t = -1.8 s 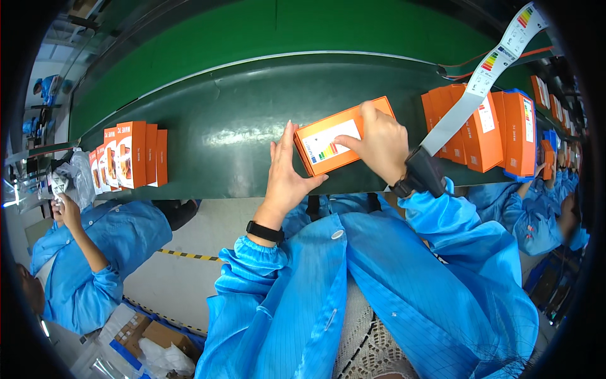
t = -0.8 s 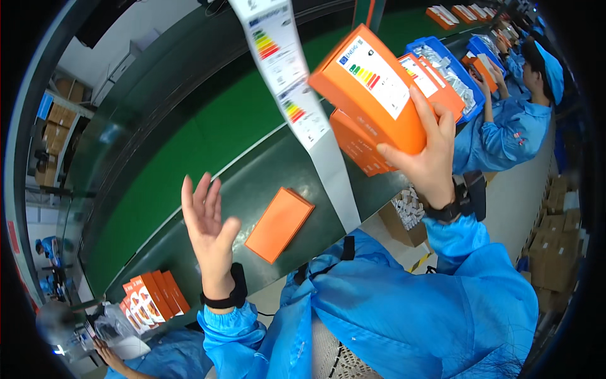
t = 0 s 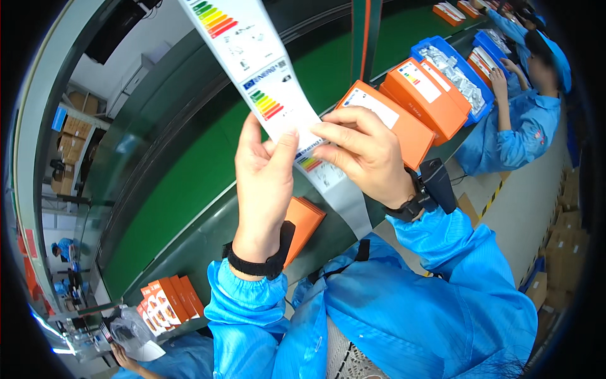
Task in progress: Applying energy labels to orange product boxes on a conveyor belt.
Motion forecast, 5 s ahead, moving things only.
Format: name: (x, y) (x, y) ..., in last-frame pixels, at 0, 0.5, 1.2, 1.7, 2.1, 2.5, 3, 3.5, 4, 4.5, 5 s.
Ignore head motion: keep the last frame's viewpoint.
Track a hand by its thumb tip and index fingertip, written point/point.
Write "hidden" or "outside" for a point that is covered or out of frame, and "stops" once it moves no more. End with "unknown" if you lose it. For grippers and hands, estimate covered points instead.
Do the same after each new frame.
orange product box: (301, 224) (301, 224) (301, 224) (301, 227) (301, 227) (300, 228) (297, 229) (295, 230) (273, 248) (383, 109) (386, 111)
strip of energy labels: (279, 109) (267, 142) (316, 141) (316, 141) (316, 141) (316, 141) (316, 141) (316, 141) (316, 141) (316, 141) (277, 115)
energy label sticker: (322, 166) (324, 202) (286, 225) (296, 238) (295, 238) (295, 239) (290, 242) (288, 242) (265, 260) (373, 90) (369, 89)
energy label sticker: hidden hidden hidden hidden hidden hidden hidden hidden (311, 138) (311, 138) (316, 182)
left hand: (291, 128)/(271, 100) (264, 164)/(245, 153) (278, 257)/(234, 244) (299, 265)/(254, 244) unknown
right hand: (321, 156)/(319, 129) (313, 190)/(290, 178) (278, 223)/(283, 220) (287, 238)/(291, 232) unknown

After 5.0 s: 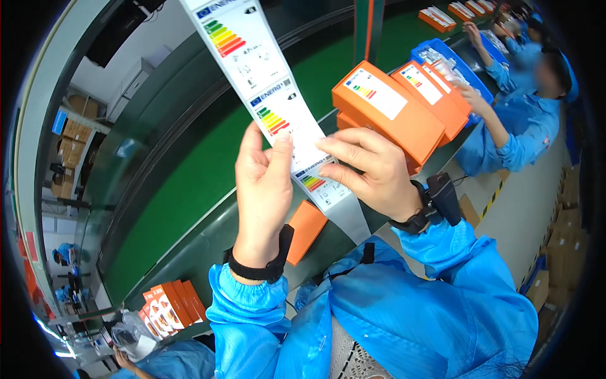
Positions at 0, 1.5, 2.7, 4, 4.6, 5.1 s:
orange product box: (305, 230) (309, 229) (314, 225) (318, 224) (319, 226) (322, 222)
strip of energy labels: (284, 118) (353, 141) stops
energy label sticker: (324, 185) (305, 239) (311, 235) (311, 235) (313, 235) (315, 230)
left hand: (286, 131)/(280, 110) (308, 266)/(267, 246) stops
right hand: (330, 170)/(324, 143) (298, 236)/(304, 235) (300, 238)/(303, 233) (298, 238)/(303, 233) (304, 233)/(314, 219) (310, 270)/(288, 249)

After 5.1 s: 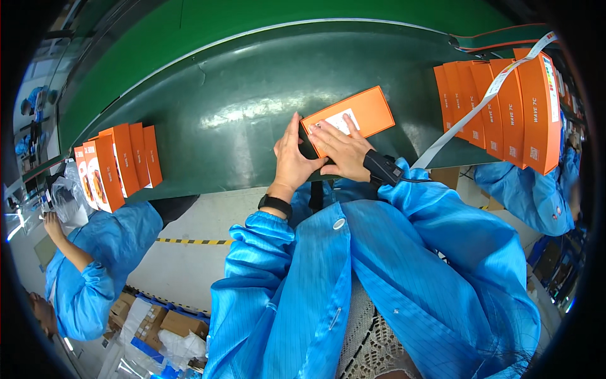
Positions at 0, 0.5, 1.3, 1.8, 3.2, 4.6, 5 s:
orange product box: (348, 120) (336, 124) (537, 96) (514, 86) (508, 87) (508, 87) (513, 96)
energy label sticker: (336, 124) (330, 126) (551, 80) (539, 73) (533, 68) (533, 68) (538, 79)
tall stack of orange boxes: (476, 106) (476, 106) (492, 105) hidden hidden hidden hidden
medium stack of orange boxes: hidden hidden (555, 132) (555, 132) (555, 132) (555, 132) (529, 121)
short stack of orange boxes: hidden hidden (552, 138) (552, 138) (472, 97) (523, 119) (527, 122)
left hand: (323, 159)/(294, 112) (317, 160)/(292, 109) (483, 162)/(483, 144) unknown
right hand: (325, 170)/(315, 132) (366, 137)/(358, 92) (557, 173)/(581, 159) (547, 221)/(576, 163) (499, 127)/(494, 134) (542, 157)/(528, 135) (542, 159)/(529, 136)

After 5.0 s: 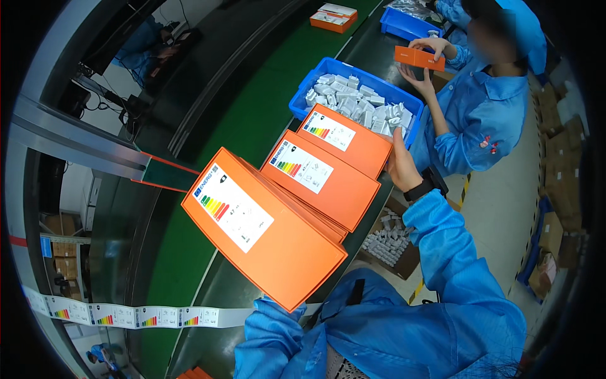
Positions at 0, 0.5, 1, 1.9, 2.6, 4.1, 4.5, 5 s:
orange product box: (272, 223) (297, 192) (291, 156) stops
orange product box: hidden hidden outside hidden outside (249, 332) (265, 325) (265, 325)
orange product box: hidden hidden outside hidden outside (250, 336) (250, 336) hidden
orange product box: hidden hidden outside outside (206, 373) hidden hidden hidden
strip of energy labels: (114, 316) (114, 316) (114, 316) (114, 316) (114, 316) (114, 316) (114, 316) (159, 344)
energy label sticker: (245, 196) (272, 165) (269, 119) stops
energy label sticker: (199, 317) (199, 317) (199, 317) (199, 317) (199, 317) (199, 317) (199, 317) (226, 349)
energy label sticker: hidden hidden hidden hidden hidden (147, 322) (147, 322) (165, 334)
medium stack of orange boxes: (320, 180) (352, 153) hidden hidden hidden hidden hidden hidden
short stack of orange boxes: (347, 140) (365, 127) hidden hidden hidden hidden hidden hidden
right hand: (397, 128)/(369, 135) (423, 135)/(400, 135) (317, 369)/(289, 354) outside (222, 374)/(215, 367) (283, 351)/(287, 346) (217, 298)/(208, 258) (218, 337)/(201, 329)

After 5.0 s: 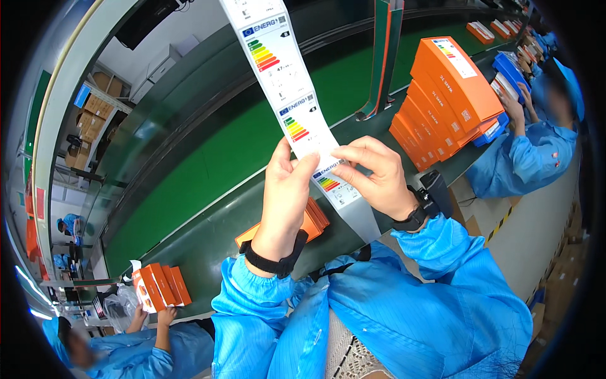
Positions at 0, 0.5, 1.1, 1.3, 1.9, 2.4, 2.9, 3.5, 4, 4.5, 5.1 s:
orange product box: (308, 224) (308, 224) (308, 224) (308, 224) (313, 227) (312, 229) (308, 230) (305, 232) (299, 234) (387, 125) (387, 150)
strip of energy labels: (303, 123) (299, 139) (321, 117) (321, 117) (321, 117) (321, 117) (321, 117) (321, 117) (321, 117) (321, 117) (303, 77)
energy label sticker: (336, 185) (427, 155) (257, 230) (266, 232) (271, 243) (275, 244) (274, 245) (275, 245) (273, 245) (408, 127) (385, 145)
energy label sticker: (304, 126) (288, 124) hidden hidden hidden hidden hidden hidden hidden (322, 113) (322, 113)
left hand: (315, 152)/(302, 126) (297, 158)/(281, 139) (242, 246)/(215, 230) (266, 269)/(214, 237) (285, 268)/(233, 234) unknown
right hand: (338, 169)/(335, 147) (425, 151)/(427, 143) (271, 226)/(273, 211) (271, 225)/(284, 230) (275, 238)/(288, 244) (277, 240)/(289, 244) (275, 241)/(289, 245) (274, 243)/(287, 234) (279, 281)/(263, 242) (368, 181)/(403, 135) (379, 156)/(387, 136)

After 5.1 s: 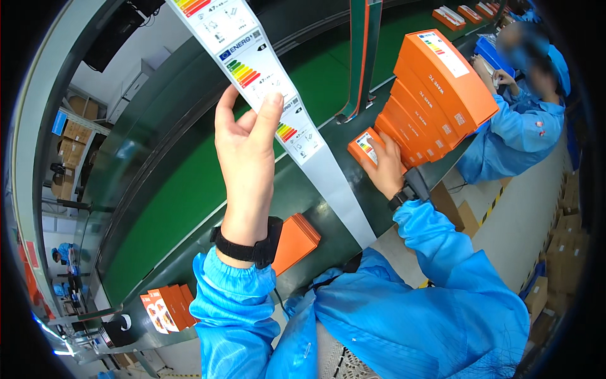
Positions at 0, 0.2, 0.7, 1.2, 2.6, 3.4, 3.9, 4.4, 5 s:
orange product box: (293, 244) (293, 244) (293, 244) (293, 244) (282, 250) (281, 250) (284, 250) (313, 198) (374, 149)
strip of energy labels: (270, 95) (270, 99) (266, 126) (328, 116) (328, 116) (328, 116) (328, 116) (328, 116) (273, 89)
energy label sticker: (297, 131) (297, 131) (341, 208) (279, 222) (269, 262) (265, 262) (266, 261) (343, 206) (370, 141)
left hand: (275, 97)/(242, 89) (273, 101)/(252, 87) (261, 132)/(254, 121) (273, 226)/(247, 201) (285, 281)/(236, 252) (283, 281)/(236, 252) (281, 282)/(237, 253) (212, 275)/(194, 234) (279, 105)/(251, 83)
right hand: (363, 160)/(370, 139) (327, 140)/(330, 108) (355, 183)/(356, 189) (287, 222)/(266, 170) (271, 256)/(276, 252) (268, 258)/(276, 248) (287, 291)/(267, 260) (332, 232)/(352, 187) (373, 173)/(388, 147)

